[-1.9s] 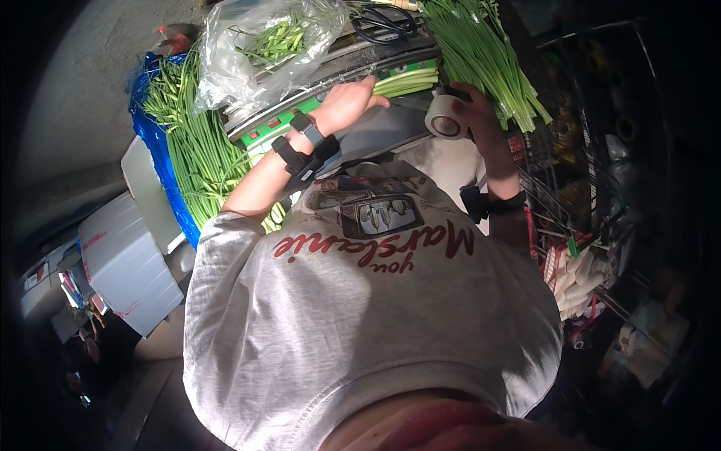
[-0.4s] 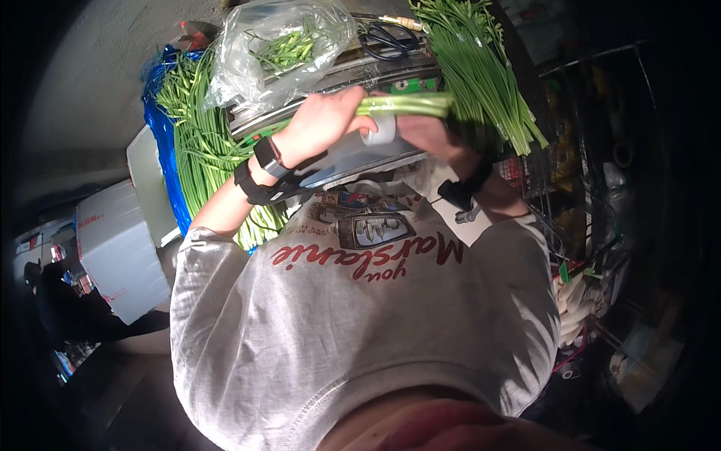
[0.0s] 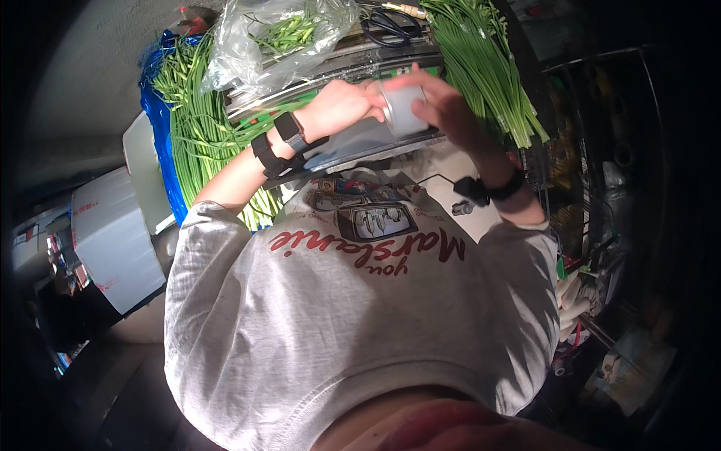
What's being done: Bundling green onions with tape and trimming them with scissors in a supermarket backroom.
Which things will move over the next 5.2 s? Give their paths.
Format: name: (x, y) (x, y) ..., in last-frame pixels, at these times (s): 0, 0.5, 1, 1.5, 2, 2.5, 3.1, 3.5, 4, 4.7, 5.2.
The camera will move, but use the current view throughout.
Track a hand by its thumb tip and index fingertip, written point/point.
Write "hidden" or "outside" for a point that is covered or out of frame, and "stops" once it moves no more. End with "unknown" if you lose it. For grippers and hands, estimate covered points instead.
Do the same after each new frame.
bunch of green onions: (315, 110) (307, 104) (321, 121) (312, 110) (313, 107) (316, 91) (299, 107) (317, 91) (364, 82) (295, 32) (232, 26)
roll of clear tape: (404, 109) (379, 124) (402, 63) (417, 124) (384, 119) (419, 110) (402, 77) (377, 108) (394, 101) (452, 41) outside
left hand: (379, 113)/(365, 95) (362, 108)/(345, 76) (376, 119)/(371, 97) (361, 104)/(356, 85) (357, 106)/(356, 80) (368, 81)/(371, 64) (368, 110)/(356, 92) (370, 92)/(368, 64) (398, 88)/(400, 71) outside outside
right hand: (415, 118)/(397, 103) (377, 136)/(358, 105) (413, 64)/(391, 45) (397, 118)/(386, 89) (389, 112)/(361, 100) (402, 93)/(418, 73) (395, 65)/(384, 42) (388, 95)/(375, 60) (414, 90)/(407, 84) (460, 24)/(461, 8) outside

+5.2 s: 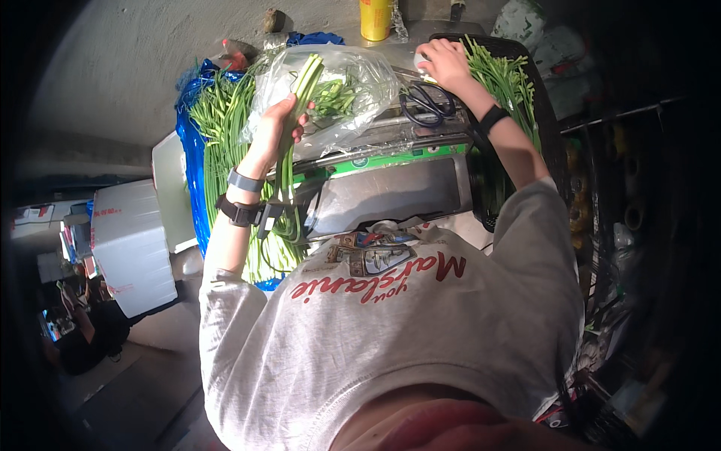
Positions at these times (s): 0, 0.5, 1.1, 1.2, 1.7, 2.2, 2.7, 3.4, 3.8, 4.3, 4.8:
bunch of green onions: (287, 135) (289, 138) (294, 149) (296, 149) (288, 150) (295, 153) (293, 140) (278, 240) (307, 247) (330, 224) (352, 217)
small knife with a pale handle: (415, 74) (417, 69) (388, 113) (374, 108) (366, 115) (364, 119) (369, 115) (429, 76) stops
left hand: (294, 95)/(312, 106) (300, 93)/(310, 105) (312, 96)/(320, 107) (315, 97)/(320, 109) (315, 102)/(308, 110) (325, 107)/(316, 114) (310, 86)/(316, 96) (297, 187)/(291, 190) (232, 166)/(243, 171) (217, 207)/(231, 210) (362, 230)/(359, 207)
right hand: (423, 65)/(421, 54) (424, 71)/(418, 63) (367, 110)/(373, 117) (353, 107)/(358, 117) (340, 112)/(349, 123) (349, 118)/(359, 131) (363, 111)/(369, 126) (410, 125)/(415, 109) (291, 255)/(290, 242) (367, 240)/(371, 219) (366, 220)/(365, 206)

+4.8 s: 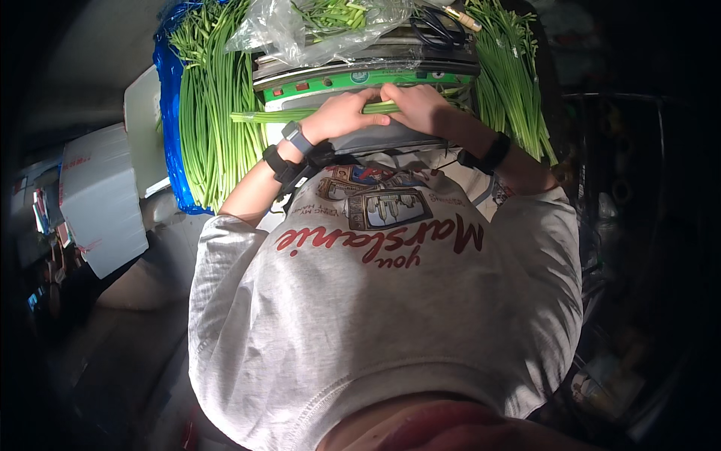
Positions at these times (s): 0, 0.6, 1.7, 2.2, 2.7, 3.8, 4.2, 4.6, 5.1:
bunch of green onions: (372, 108) outside outside outside outside (315, 2) (373, 13) (366, 11) (403, 60)
roll of clear tape: outside outside outside outside outside outside outside outside (405, 106)
dark-handled scissors: (433, 26) (433, 26) (414, 37) (395, 55) (395, 56) (430, 9) (442, 18) stops
left hand: (387, 122)/(381, 97) outside outside outside outside (341, 14)/outside (395, 25)/(379, 34) (389, 17)/(373, 27) (423, 62)/(419, 67)
right hand: (390, 114)/(390, 97) outside (412, 16)/outside (390, 19)/(383, 19) (377, 21)/(381, 32) outside outside outside (441, 101)/(448, 94)

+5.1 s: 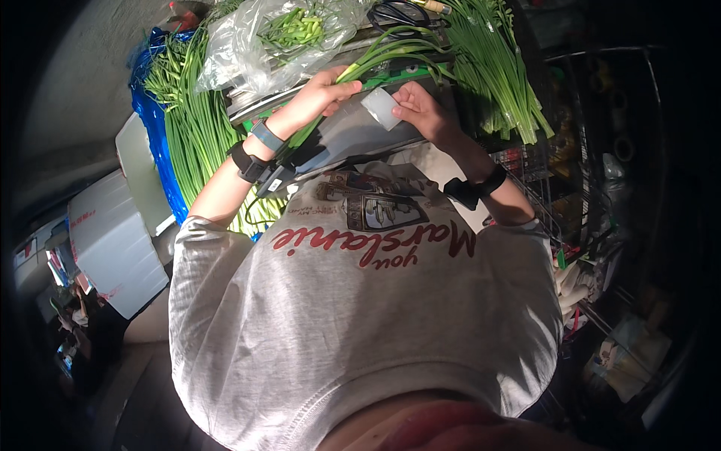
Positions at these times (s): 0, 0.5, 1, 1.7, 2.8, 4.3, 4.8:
bunch of green onions: (341, 81) (357, 93) (357, 97) (353, 97) (362, 96) (309, 99) (346, 97)
roll of clear tape: (382, 108) (384, 102) (387, 107) (383, 109) (386, 111) (378, 140) (429, 168)
left hand: (360, 79)/(360, 82) (371, 95)/(363, 86) (372, 99)/(358, 98) (372, 103)/(364, 89) (379, 99)/(371, 100) (318, 109)/(316, 96) (347, 99)/(343, 89)
right hand: (393, 109)/(398, 99) (388, 105)/(398, 98) (391, 113)/(402, 106) (392, 119)/(401, 112) (389, 107)/(399, 99) (401, 137)/(367, 128) (445, 195)/(440, 160)

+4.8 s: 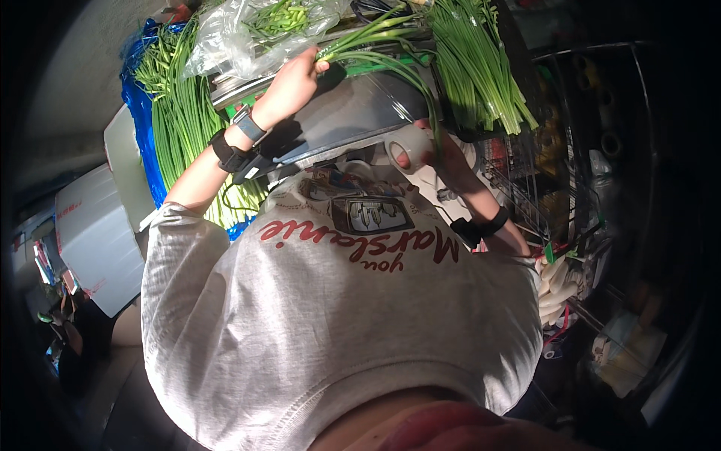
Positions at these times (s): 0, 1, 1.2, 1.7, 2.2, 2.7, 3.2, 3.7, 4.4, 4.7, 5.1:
bunch of green onions: (319, 59) (297, 97) (298, 74) (332, 71) (312, 114) (276, 111) (315, 62) (296, 136) (299, 66) (332, 104) (303, 148)
roll of clear tape: (409, 148) (320, 134) (350, 125) (417, 160) (338, 108) (296, 137) (370, 144) (326, 103) (353, 156) (386, 142) (328, 114)
left hand: (320, 60)/(316, 52) (292, 105)/(298, 88) (298, 82)/(305, 66) (329, 76)/(329, 66) (327, 115)/(330, 107) (273, 115)/(274, 99) (315, 67)/(316, 54) (308, 143)/(306, 121) (305, 75)/(301, 55) (336, 115)/(342, 95) (314, 158)/(307, 133)
right hand: (419, 152)/(415, 121) (333, 139)/(309, 112) (359, 120)/(338, 99) (412, 166)/(413, 138) (343, 137)/(329, 134) (313, 154)/(284, 114) (365, 168)/(358, 128) (336, 101)/(317, 84) (357, 172)/(354, 120) (388, 140)/(359, 110) (341, 97)/(316, 89)

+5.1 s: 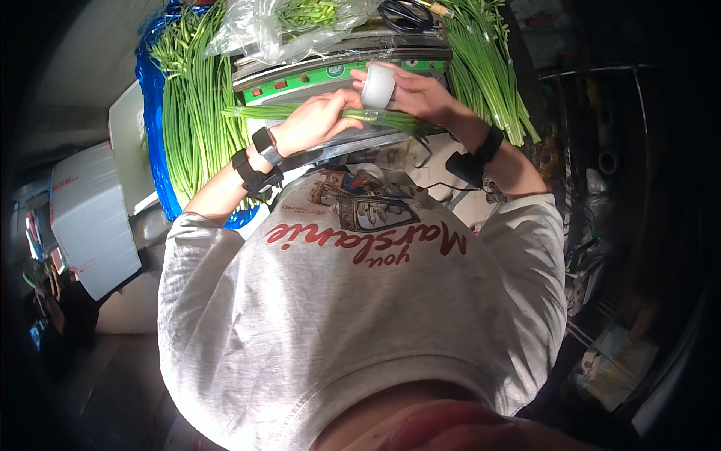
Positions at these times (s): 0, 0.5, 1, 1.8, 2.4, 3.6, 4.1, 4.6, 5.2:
bunch of green onions: (349, 114) (352, 66) (384, 83) (354, 100) (370, 41) (367, 72) (375, 27) (372, 43) (370, 88)
roll of clear tape: (377, 86) (378, 140) (433, 142) (373, 90) (409, 126) (394, 57) (403, 76) (412, 116) (402, 45)
left hand: (359, 125)/(356, 99) (359, 77)/(365, 55) (387, 93)/(397, 72) (363, 112)/(369, 90) (378, 50)/(375, 36) (364, 81)/(367, 66) (374, 35)/(372, 22) (379, 48)/(375, 39) (376, 95)/(377, 85)
right hand: (394, 71)/(367, 63) (398, 152)/(369, 113) (443, 151)/(427, 100) (390, 87)/(365, 82) (435, 141)/(394, 101) (411, 73)/(380, 55) (417, 79)/(387, 53) (423, 128)/(409, 91) (417, 28)/(393, 24)

